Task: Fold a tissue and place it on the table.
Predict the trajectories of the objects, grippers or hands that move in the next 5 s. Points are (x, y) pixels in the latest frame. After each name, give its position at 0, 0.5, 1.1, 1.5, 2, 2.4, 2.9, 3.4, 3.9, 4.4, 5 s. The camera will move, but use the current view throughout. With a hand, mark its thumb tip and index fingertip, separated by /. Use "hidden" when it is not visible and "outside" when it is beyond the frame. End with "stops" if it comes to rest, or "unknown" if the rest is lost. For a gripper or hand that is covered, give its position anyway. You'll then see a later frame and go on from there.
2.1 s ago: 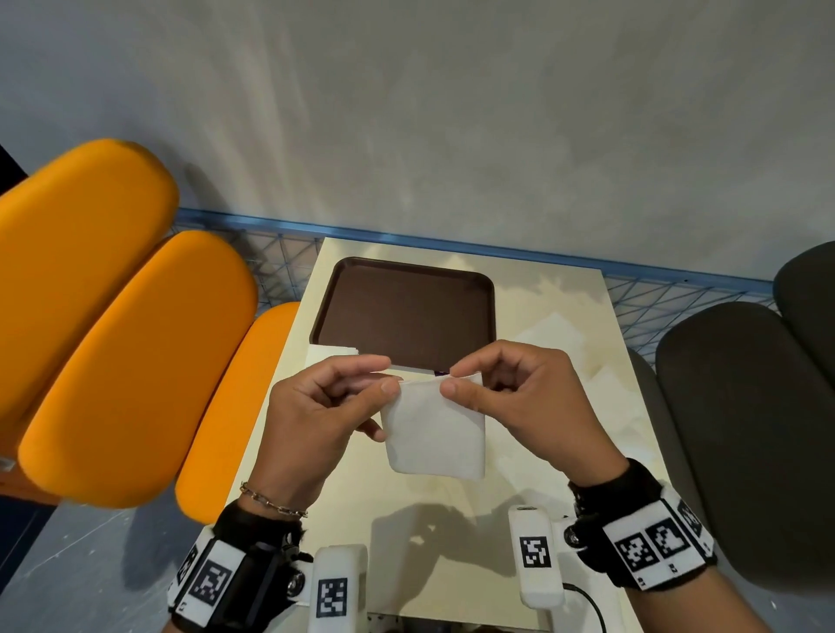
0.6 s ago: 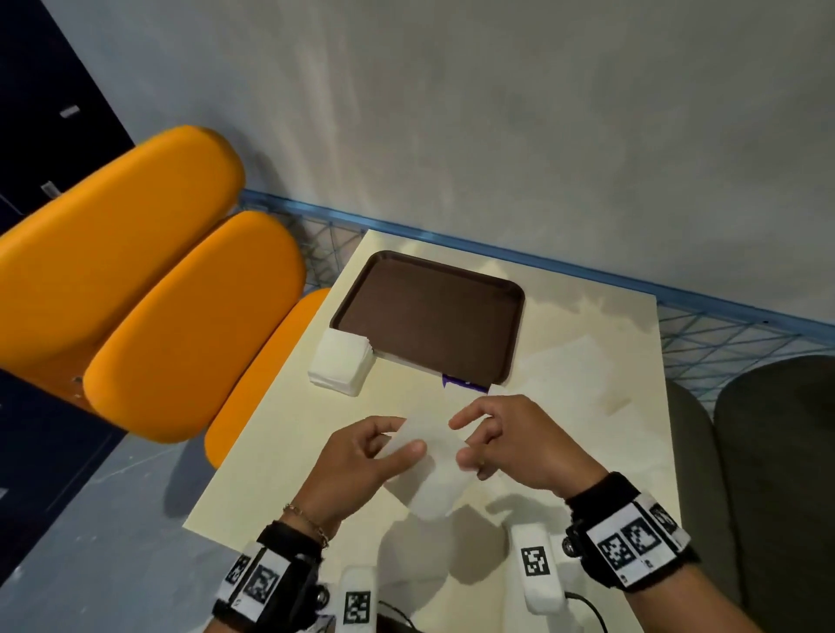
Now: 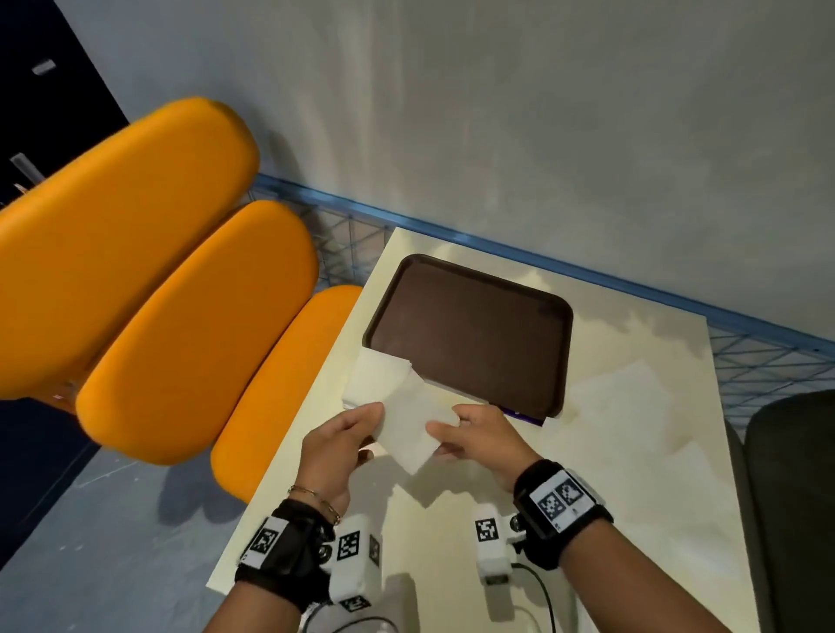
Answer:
white paper tissue: (410, 422) (379, 380) stops
white paper tissue: hidden hidden hidden hidden hidden outside outside (592, 626) (597, 555) (579, 505) (586, 483)
left hand: (376, 408)/(376, 407) (350, 385)/(349, 382) (348, 386)/(347, 387) (384, 400)/(378, 393) (493, 478)/(492, 477) (578, 609)/(555, 614) (589, 623)/(564, 624) (580, 565)/(570, 555) (580, 536)/(560, 506) (533, 490)/(539, 478) (653, 570)/(600, 492)
right hand: (427, 427)/(431, 431) (398, 381)/(405, 383) (389, 377)/(401, 380) (435, 416)/(450, 404) (599, 588)/(606, 545) (626, 624)/(663, 608) (618, 627)/(641, 609) (624, 616)/(628, 625) (630, 539)/(619, 527) (628, 504)/(622, 496) (617, 434)/(593, 437)

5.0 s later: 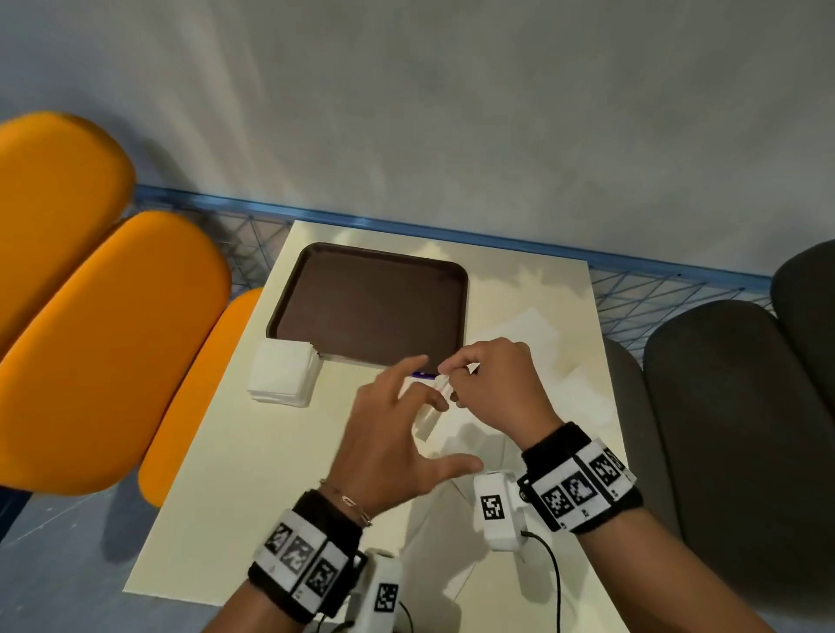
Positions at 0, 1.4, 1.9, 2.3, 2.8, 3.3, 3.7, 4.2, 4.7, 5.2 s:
white paper tissue: (428, 407) (444, 402) (438, 386) (434, 392) (429, 394) (442, 410) (441, 428) (348, 400) (280, 423) (265, 371)
left hand: (479, 464)/(444, 413) (417, 378)/(411, 359) (396, 363)/(389, 326) (398, 367)/(391, 332) (388, 366)/(397, 342) (402, 371)/(408, 360) (400, 389)/(410, 388) (308, 366)/(317, 369) (268, 380)/(267, 375) (243, 383)/(246, 383)
right hand: (459, 363)/(440, 369) (469, 373)/(477, 368) (459, 363)/(467, 357) (452, 365)/(462, 362) (451, 367)/(461, 344) (471, 366)/(475, 347) (448, 410)/(444, 391) (372, 421)/(380, 421) (293, 398)/(298, 390) (285, 370)/(292, 366)

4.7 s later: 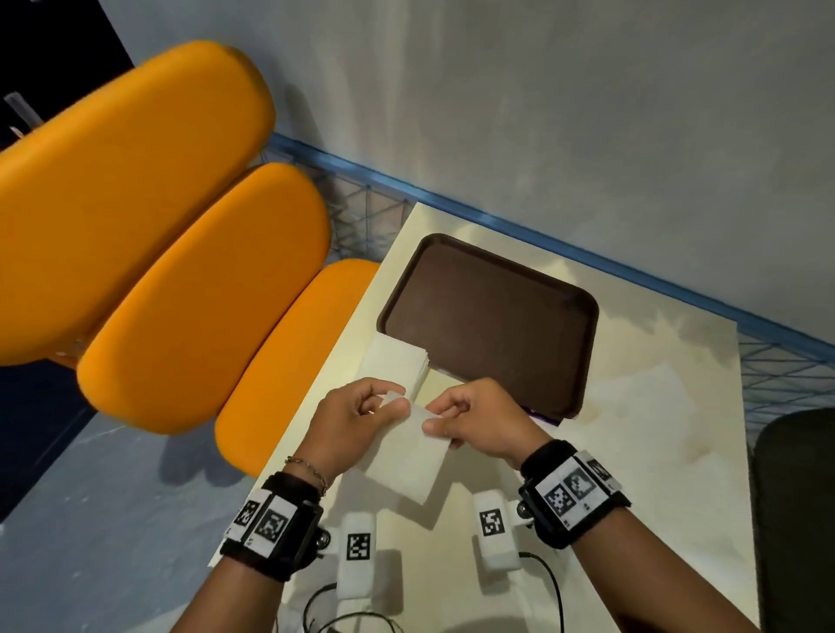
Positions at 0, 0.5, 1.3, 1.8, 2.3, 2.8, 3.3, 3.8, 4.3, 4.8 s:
white paper tissue: (410, 453) (385, 376) (392, 365) stops
white paper tissue: (512, 613) (512, 613) (512, 613) (512, 613) (490, 632) (532, 600) (634, 533) (619, 472) (565, 447) (546, 457)
left hand: (407, 402)/(402, 394) (362, 385)/(363, 384) (374, 374)/(361, 365) (373, 378)/(356, 364) outside/(463, 569) (535, 601)/(516, 588) (633, 539)/(667, 549) (623, 490)/(616, 457) (547, 473)/(554, 428) (512, 419)/(525, 401)
right hand: (423, 425)/(426, 415) (407, 383)/(413, 378) (404, 386)/(413, 390) (466, 514)/(464, 473) (530, 622)/(515, 573) outside/(578, 624) (717, 590)/(695, 560) (685, 517)/(671, 480) (609, 484)/(600, 447) (627, 468)/(612, 460)

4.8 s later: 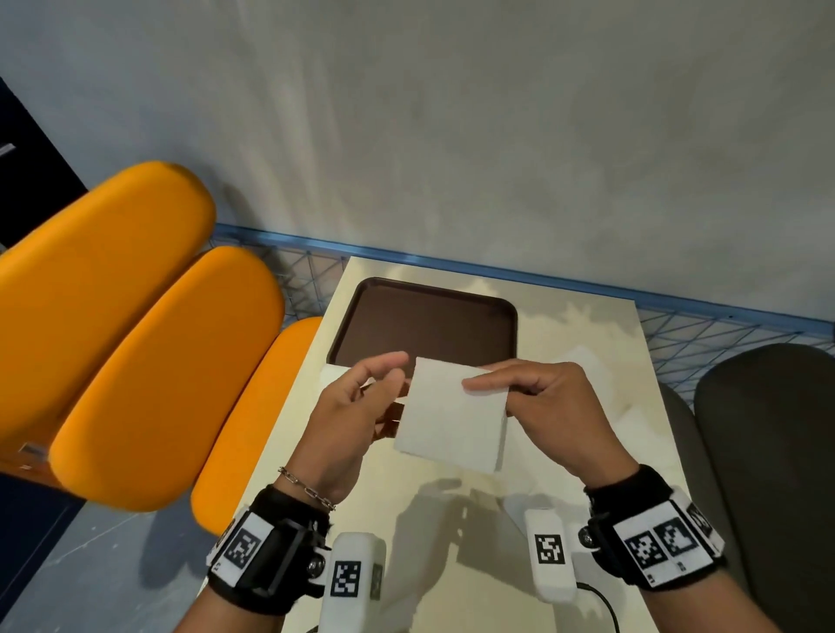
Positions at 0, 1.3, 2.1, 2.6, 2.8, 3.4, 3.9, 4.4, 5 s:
white paper tissue: (453, 414) (465, 440) (452, 441) (447, 444) (444, 454) (470, 460) (546, 512) (607, 524) (497, 485)
left hand: (400, 374)/(409, 361) (444, 420)/(444, 405) (414, 407)/(412, 377) (410, 416)/(409, 386) (410, 417)/(408, 397) (416, 421)/(415, 407) (493, 441)/(497, 434) (546, 462)/(547, 459) (454, 443)/(457, 446)
right hand: (496, 396)/(472, 385) (477, 422)/(485, 408) (470, 408)/(472, 402) (465, 410)/(470, 405) (462, 419)/(466, 410) (489, 399)/(481, 371) (526, 430)/(507, 397) (582, 474)/(570, 444) (524, 459)/(532, 464)

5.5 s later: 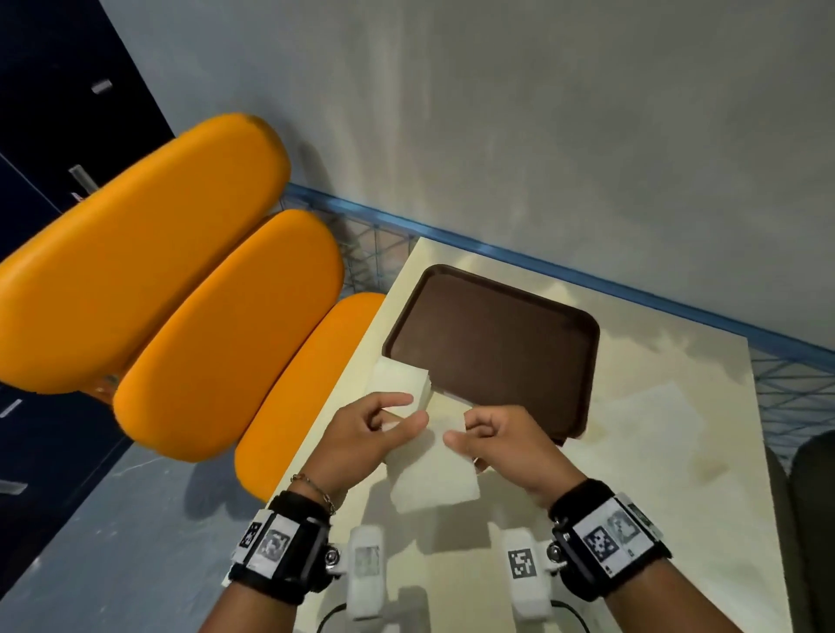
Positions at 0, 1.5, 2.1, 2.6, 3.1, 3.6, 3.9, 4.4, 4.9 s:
white paper tissue: (433, 463) (397, 391) stops
white paper tissue: hidden hidden hidden (563, 516) (563, 516) (571, 526) (559, 516) (548, 530) (581, 515)
white paper tissue: hidden hidden hidden hidden hidden (582, 549) (607, 572) (555, 551) (520, 531)
left hand: (421, 417)/(414, 404) (382, 379)/(364, 366) (418, 404)/(413, 401) (553, 545)/(552, 510) (570, 537)/(558, 531) (610, 508)/(581, 514) (575, 491)/(562, 481) (528, 480)/(524, 469) (494, 472)/(495, 471)
right hand: (445, 434)/(458, 446) (401, 405)/(417, 406) (542, 509)/(552, 483) (595, 561)/(599, 527) (612, 571)/(606, 533) (625, 513)/(623, 499) (616, 510)/(615, 511) (597, 524)/(588, 519) (625, 507)/(627, 504)

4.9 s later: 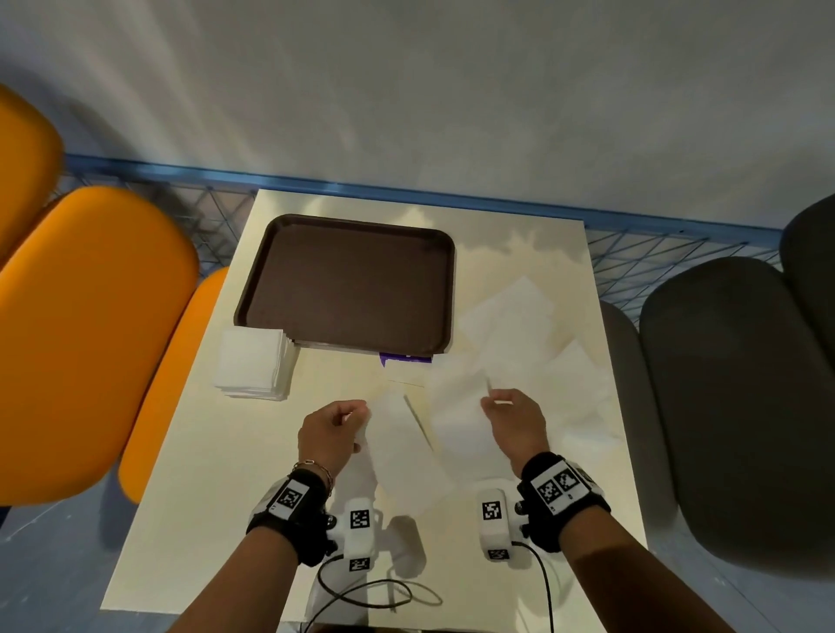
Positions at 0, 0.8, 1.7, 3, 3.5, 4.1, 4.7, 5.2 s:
white paper tissue: (463, 418) (454, 385) (437, 413) (413, 394) (448, 416) (468, 395) (481, 405) (492, 414)
white paper tissue: (402, 450) (423, 489) stops
left hand: (364, 407)/(366, 405) (439, 395)/(427, 361) (435, 401)/(419, 372) (419, 420)/(409, 420) (412, 410)/(382, 386) (444, 408)/(439, 377) (513, 420)/(502, 403) (494, 411)/(489, 377)
right hand: (484, 399)/(486, 396) (489, 391)/(501, 379) (466, 405)/(478, 398) (453, 399)/(454, 399) (459, 386)/(463, 386) (496, 407)/(493, 377) (488, 422)/(476, 381) (572, 410)/(563, 404)

